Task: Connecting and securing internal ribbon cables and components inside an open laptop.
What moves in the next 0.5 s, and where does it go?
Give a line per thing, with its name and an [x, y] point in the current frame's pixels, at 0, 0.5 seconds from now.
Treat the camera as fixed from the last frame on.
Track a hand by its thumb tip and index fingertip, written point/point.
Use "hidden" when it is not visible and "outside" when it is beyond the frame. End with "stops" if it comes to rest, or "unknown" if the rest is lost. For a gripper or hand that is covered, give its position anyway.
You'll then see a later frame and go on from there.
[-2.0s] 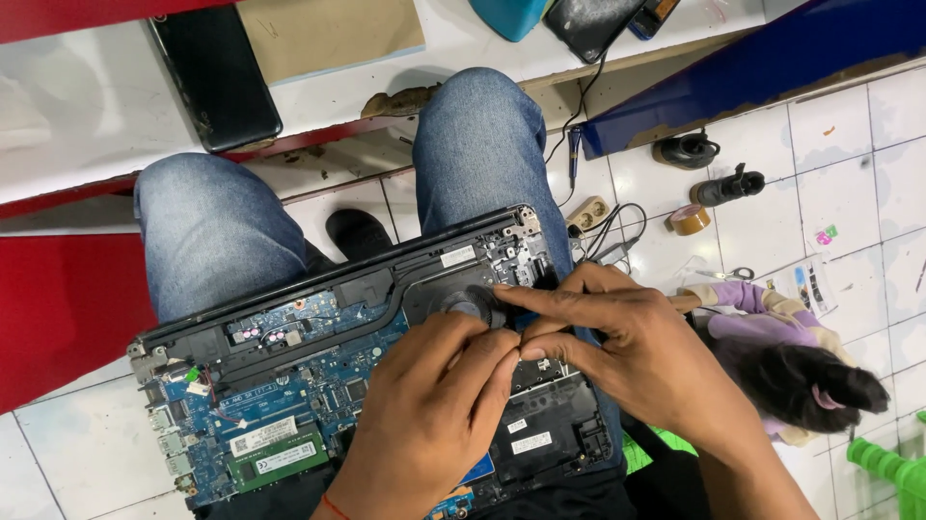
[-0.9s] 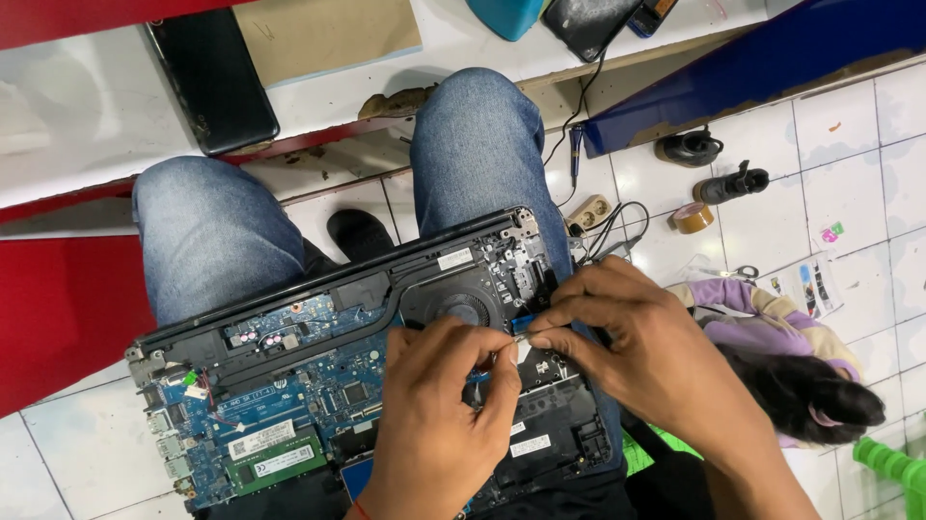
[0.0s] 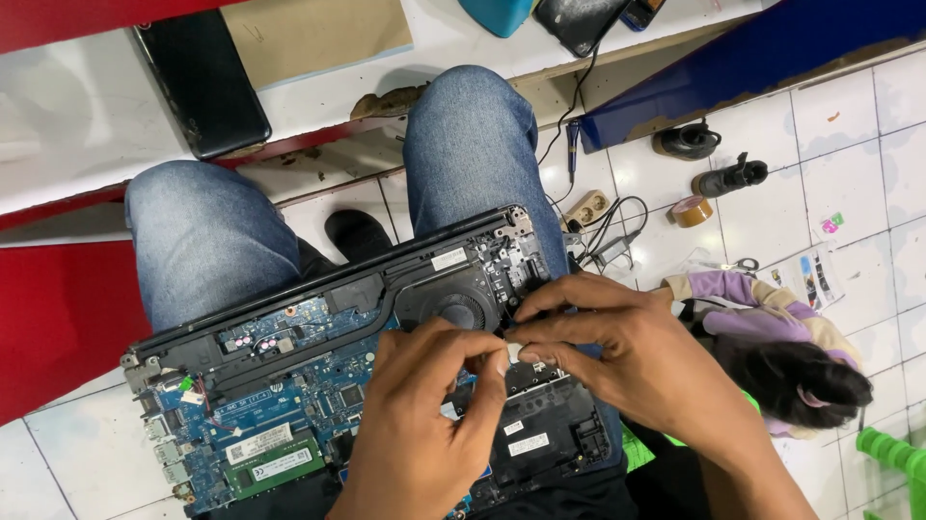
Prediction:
left hand: [504, 364]/[504, 360] [386, 351]/[389, 345]
right hand: [526, 355]/[503, 337] [562, 294]/[552, 250]

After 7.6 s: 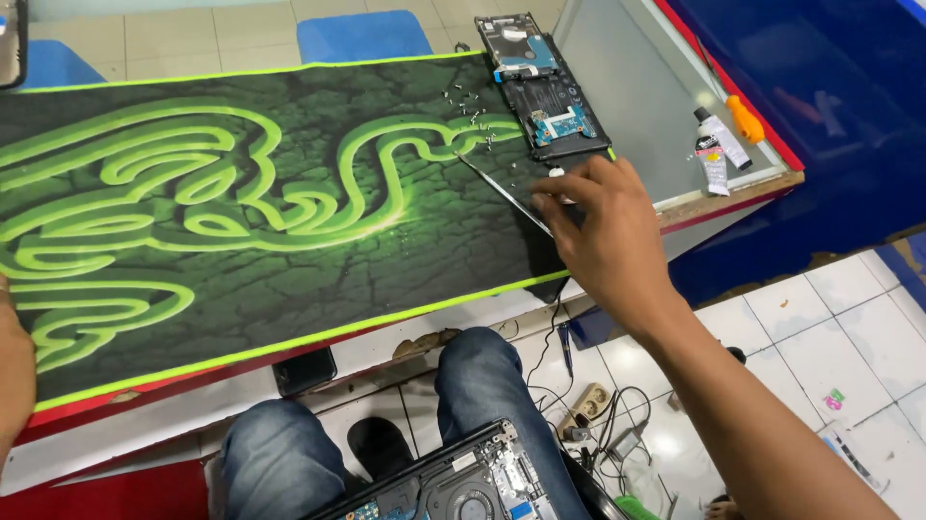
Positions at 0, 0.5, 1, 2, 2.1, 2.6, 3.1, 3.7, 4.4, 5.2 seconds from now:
neon yellow screwdriver: hidden outside outside outside outside [557, 495] outside outside hidden hidden
left hand: [3, 325]/[3, 277] outside/[8, 339] outside outside outside [542, 518]/[530, 491] outside outside outside outside
right hand: [535, 199]/[531, 190] [521, 164]/[516, 156] [542, 184]/[539, 196] [574, 465]/[553, 492] [578, 465]/[556, 483] [610, 454]/[592, 460] [564, 509]/[560, 485] outside outside outside

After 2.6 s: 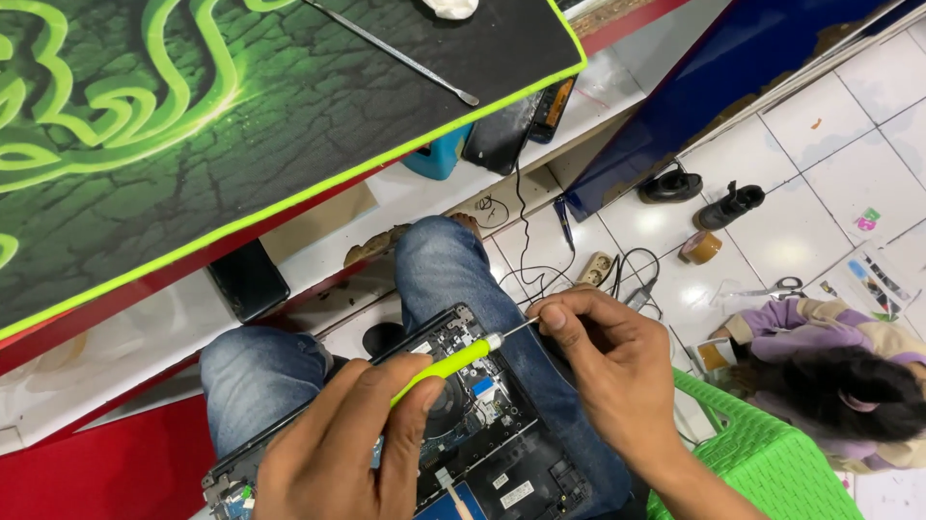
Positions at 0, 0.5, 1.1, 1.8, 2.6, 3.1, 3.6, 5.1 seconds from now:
neon yellow screwdriver: [453, 363] [468, 394] [483, 399] hidden hidden hidden hidden hidden
left hand: [432, 388]/[425, 363] [461, 401]/[448, 394] [479, 409]/[461, 421] [495, 426]/[513, 409] [494, 414]/[486, 409] [490, 412]/[502, 416] [521, 419]/[533, 396] unknown
right hand: [543, 311]/[532, 320] [522, 372]/[524, 350] [501, 413]/[524, 386] [534, 395]/[529, 387] [530, 400]/[527, 386] [528, 393]/[528, 388] [530, 387]/[515, 371] [502, 404]/[514, 377]

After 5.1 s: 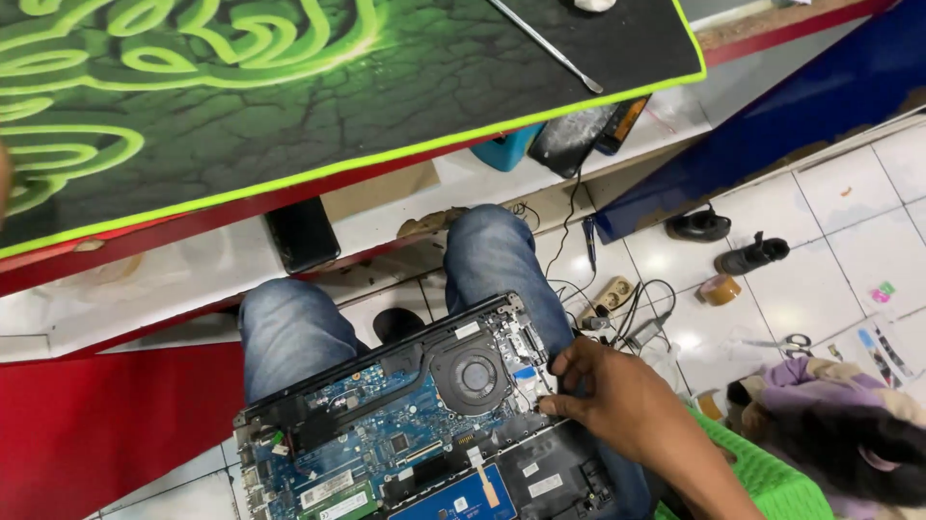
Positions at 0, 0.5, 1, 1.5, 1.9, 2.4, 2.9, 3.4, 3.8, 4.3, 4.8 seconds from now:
thin black antenna wire: [530, 404] [518, 434] [536, 388] [531, 385] [511, 368] [517, 363] [505, 347] [518, 353] [528, 351] [537, 339] [542, 348]
right hand: [542, 408]/[556, 384] [523, 434]/[532, 411] [537, 393]/[538, 401] [535, 389]/[536, 401] [515, 402]/[513, 379] [518, 391]/[513, 376] [559, 360]/[551, 352] [543, 372]/[539, 358] [561, 365]/[553, 354] [579, 354]/[571, 347] [564, 366]/[560, 364]

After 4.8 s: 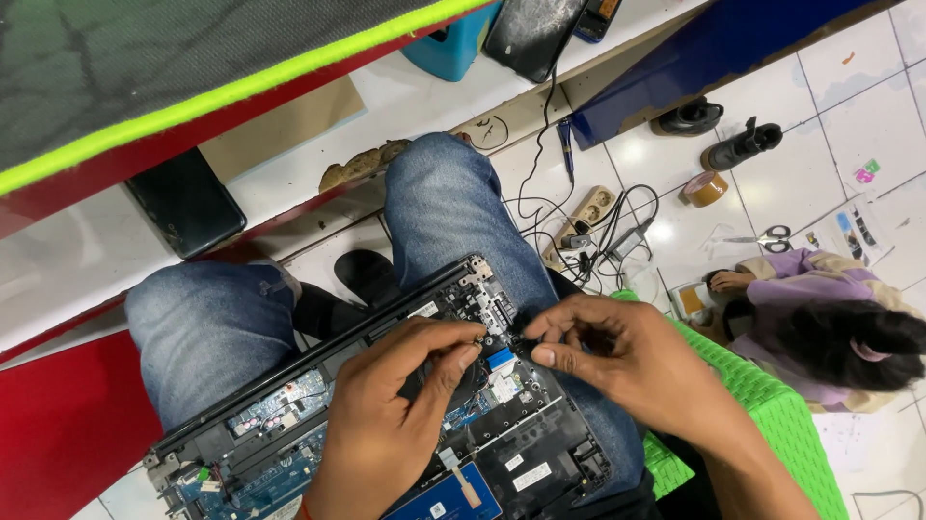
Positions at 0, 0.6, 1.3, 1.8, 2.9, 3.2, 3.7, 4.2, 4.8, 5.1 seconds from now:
thin black antenna wire: [501, 339] [509, 349] [482, 335] [472, 337] [498, 343] [513, 352] [519, 386] [505, 392] [500, 386] [508, 384]
left hand: [469, 354]/[481, 331] [493, 361]/[493, 351] [460, 329]/[460, 320] [461, 322]/[449, 319] [477, 341]/[462, 319] [496, 355]/[496, 357] [492, 357]/[488, 361] [463, 399]/[467, 392] [506, 423]/[508, 400] [513, 431]/[508, 395]
right hand: [530, 353]/[526, 345] [504, 380]/[493, 340] [495, 363]/[492, 344] [504, 368]/[476, 346] [520, 347]/[515, 337] [535, 366]/[524, 358] [529, 410]/[517, 389] [514, 398]/[511, 391] [507, 396]/[505, 390] [517, 384]/[511, 382]

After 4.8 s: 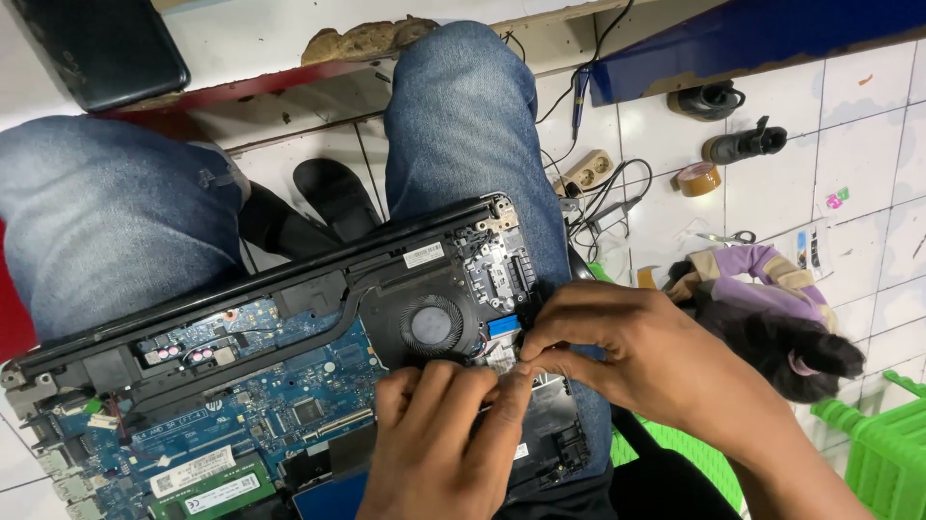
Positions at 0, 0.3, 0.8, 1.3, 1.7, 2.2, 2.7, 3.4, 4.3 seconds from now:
left hand: [519, 399]/[525, 373] [518, 406]/[519, 364] [505, 406]/[502, 384] [512, 413]/[507, 382] [513, 407]/[510, 388] [511, 408]/[513, 386] [511, 403]/[513, 376] [522, 393]/[509, 384] [508, 420]/[507, 388]
right hand: [529, 369]/[522, 360] [539, 356]/[527, 351] [535, 360]/[521, 345] [537, 359]/[522, 351] [537, 351]/[529, 351] [537, 356]/[531, 360] [538, 355]/[534, 366] [524, 364]/[525, 360] [534, 356]/[535, 346]

